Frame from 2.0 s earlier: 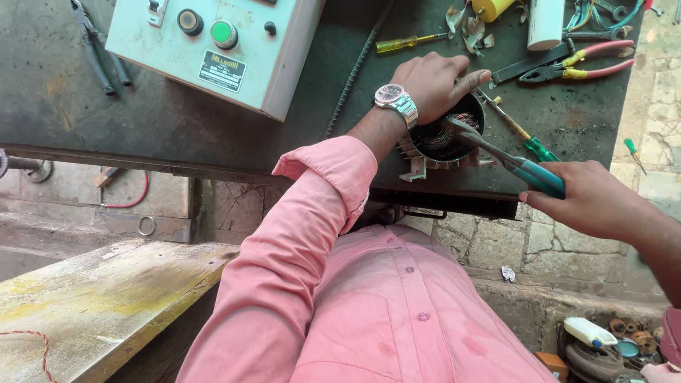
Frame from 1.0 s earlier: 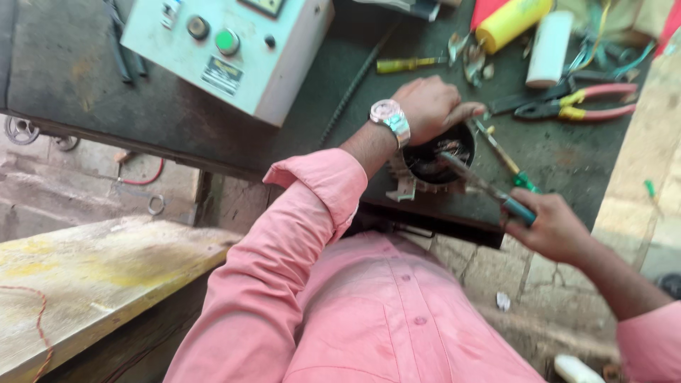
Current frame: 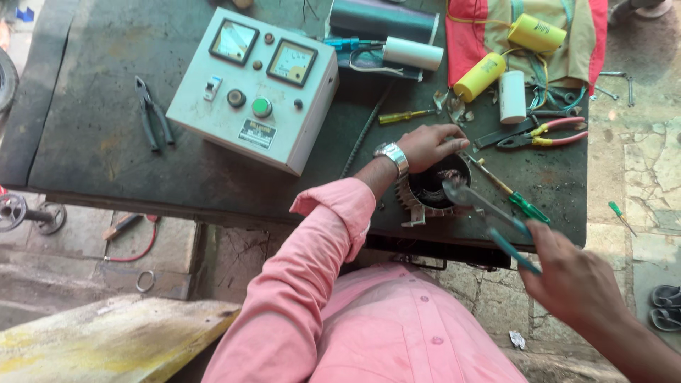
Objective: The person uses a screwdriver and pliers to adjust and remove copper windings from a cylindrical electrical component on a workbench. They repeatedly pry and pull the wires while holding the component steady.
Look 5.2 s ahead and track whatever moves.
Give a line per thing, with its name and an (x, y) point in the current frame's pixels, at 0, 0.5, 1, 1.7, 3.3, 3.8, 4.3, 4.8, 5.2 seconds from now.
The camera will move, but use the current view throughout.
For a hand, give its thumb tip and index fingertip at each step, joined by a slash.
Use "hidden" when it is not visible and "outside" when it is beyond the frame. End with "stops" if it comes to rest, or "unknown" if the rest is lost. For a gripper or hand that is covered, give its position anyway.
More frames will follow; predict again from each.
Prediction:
finned cylindrical motor housing with copper windings: (436, 184) (434, 190) (439, 185) (448, 189) (451, 178) stops
teal-handled cutting pliers: (490, 217) (487, 207) (482, 211) (483, 209) hidden hidden hidden (501, 246) (509, 242)
red-and-black-handled pliers: hidden hidden hidden hidden outside outside (295, 16) outside outside
left hand: (465, 145)/(461, 143) (464, 147)/(461, 145) (463, 148)/(458, 146) (461, 145)/(456, 143) (293, 28)/(298, 25) (287, 5)/(288, 4) (283, 20)/(295, 4) (292, 20)/(300, 14) outside
right hand: (521, 265)/(532, 224) (500, 241)/(512, 240) (497, 244)/(510, 236) (500, 234)/(510, 233) unknown

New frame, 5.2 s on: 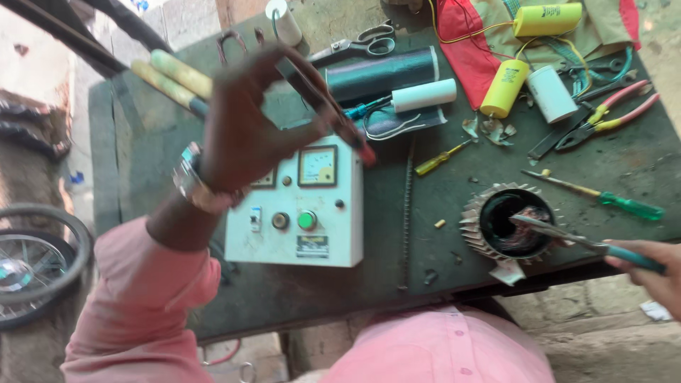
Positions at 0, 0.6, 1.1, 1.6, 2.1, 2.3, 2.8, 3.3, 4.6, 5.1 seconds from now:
finned cylindrical motor housing with copper windings: (511, 223) (511, 223) (511, 223) (511, 223) (511, 223) (511, 223) (511, 223) (511, 223) (496, 220) (472, 202)
teal-handled cutting pliers: (588, 244) (574, 258) (555, 262) (540, 229) (554, 244) (554, 242) (572, 239) outside hidden hidden
red-and-black-handled pliers: (328, 106) (428, 232) (423, 227) (423, 227) (423, 227) (423, 227) (423, 227) (423, 227) (423, 227) (419, 205)
left hand: (324, 116)/(309, 89) (432, 209)/(412, 204) (586, 310)/(590, 283) (526, 244)/(570, 259) (529, 257)/(592, 283) (531, 257)/(597, 278) (535, 263)/(573, 259) (596, 281)/(566, 269) (528, 226)/(506, 209) (544, 205)/(528, 185)
right hand: (602, 261)/(600, 244) (597, 277)/(610, 273) (582, 271)/(589, 283) (570, 238)/(549, 243) (586, 241)/(567, 260) (585, 234)/(569, 255) (631, 234)/(615, 242) outside (442, 177)/(434, 162) (398, 187)/(399, 150)

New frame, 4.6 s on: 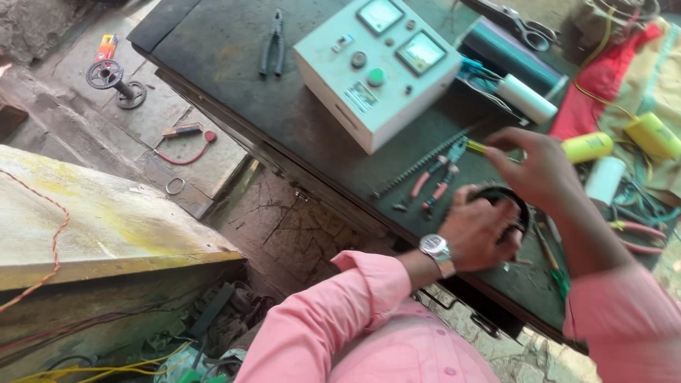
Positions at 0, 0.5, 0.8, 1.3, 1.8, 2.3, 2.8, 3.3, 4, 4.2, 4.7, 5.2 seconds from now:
finned cylindrical motor housing with copper windings: (498, 213) (480, 207) (495, 205) (497, 208) (525, 218) (517, 213) stops
red-and-black-handled pliers: (437, 176) (442, 181) (460, 158) (628, 259) (578, 330) (534, 288) (524, 288) (525, 266) (521, 252) (519, 252) (515, 251) (554, 274)
left hand: (515, 235)/(513, 212) (532, 248)/(535, 226) (537, 252)/(539, 217) (516, 227)/(514, 206) (509, 228)/(517, 210) (495, 218)/(500, 208) (490, 220)/(495, 215) (493, 222)/(498, 216) (499, 223)/(503, 217) (499, 225)/(503, 219) (501, 225)/(503, 221) (512, 228)/(518, 210)
right hand: (493, 156)/(496, 146) (441, 158)/(468, 137) (458, 139)/(489, 110) (609, 260)/(600, 237) (553, 333)/(574, 312) (532, 302)/(510, 281) (521, 300)/(509, 293) (521, 272)/(521, 285) (513, 270)/(522, 275) (510, 274)/(521, 279) (499, 275)/(506, 283) (551, 291)/(532, 283)

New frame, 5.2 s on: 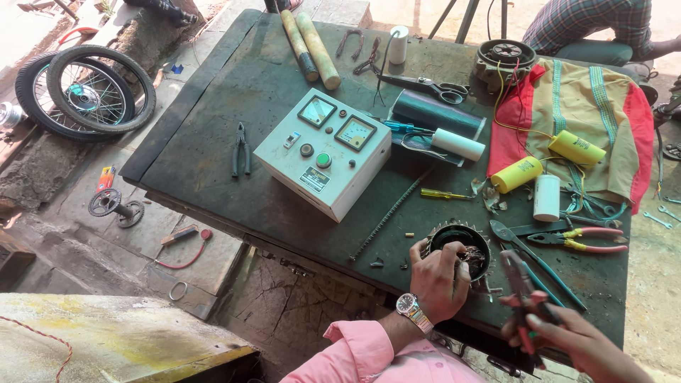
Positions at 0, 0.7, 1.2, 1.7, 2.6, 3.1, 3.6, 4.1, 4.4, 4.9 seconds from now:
red-and-black-handled pliers: (527, 298) (555, 283) (560, 278) (565, 273) stops
left hand: (462, 264)/(462, 248) (454, 252)/(455, 247) (444, 254)/(448, 255) (455, 254)/(456, 253) (450, 251)/(452, 248) (463, 250)/(464, 243) (465, 242)/(459, 221) (448, 234)/(450, 232) (447, 231)/(451, 233) (452, 235)/(451, 230)
right hand: (530, 316)/(516, 312) (546, 308)/(571, 278) (520, 284)/(530, 253) (474, 269)/(454, 237) (479, 252)/(479, 246) (470, 254)/(470, 245) (487, 240)/(484, 235) (502, 237)/(497, 239) (494, 236)/(493, 236) (478, 240)/(479, 235)

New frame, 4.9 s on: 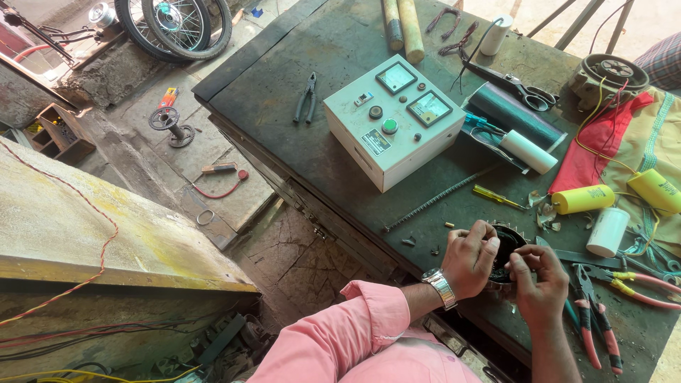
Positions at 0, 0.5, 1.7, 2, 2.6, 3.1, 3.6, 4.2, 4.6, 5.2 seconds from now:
finned cylindrical motor housing with copper windings: (502, 255) (504, 262) (511, 268) (502, 255) (498, 262) (495, 254) (516, 261) (508, 265) (507, 268) (502, 268)
long green-handled screwdriver: (549, 332) (549, 332) (549, 332) (549, 332) (549, 332) (549, 332) (562, 325) (601, 311) (578, 307) (605, 317)
left hand: (494, 240)/(494, 237) (498, 243)/(499, 238) (494, 249)/(497, 230) (489, 239)/(491, 222) (485, 239)/(493, 227) (496, 249)/(481, 214) (501, 260)/(496, 224) (485, 272)/(494, 238) (491, 268)/(474, 217) (500, 284)/(503, 213)
right hand: (515, 258)/(517, 253) (510, 264)/(513, 253) (487, 290)/(491, 277) (493, 286)/(492, 266) (492, 264)/(492, 250) (565, 291)/(575, 272) (551, 346)/(568, 331) (592, 328)/(601, 329) (576, 324)/(584, 325) (586, 332)/(600, 333)

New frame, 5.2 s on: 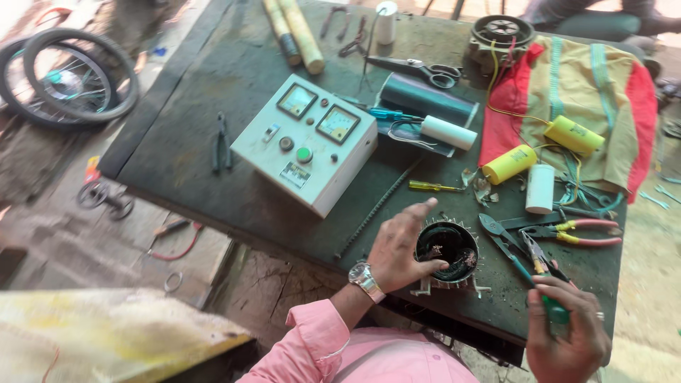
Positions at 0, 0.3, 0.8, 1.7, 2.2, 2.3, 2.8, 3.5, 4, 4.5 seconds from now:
long green-handled screwdriver: (544, 277) (506, 285) (530, 324) (482, 278) (514, 349) (511, 346) (498, 281) (509, 340) stops
left hand: (449, 269)/(430, 198) (444, 238)/(443, 199) (451, 220)/(455, 214) (457, 224)/(453, 219) (456, 227)/(454, 224) (457, 228)/(455, 225) (462, 226)/(459, 223) (462, 227)/(458, 222) (462, 229)/(459, 224) (465, 229)/(463, 224)
right hand: (536, 291)/(547, 290) (509, 303)/(523, 307) (549, 355)/(601, 359) (487, 274)/(506, 266) (530, 378)/outside (532, 382)/outside (510, 278)/(529, 272) (532, 366)/(560, 379) (527, 362)/(544, 363) (533, 358)/(547, 361)

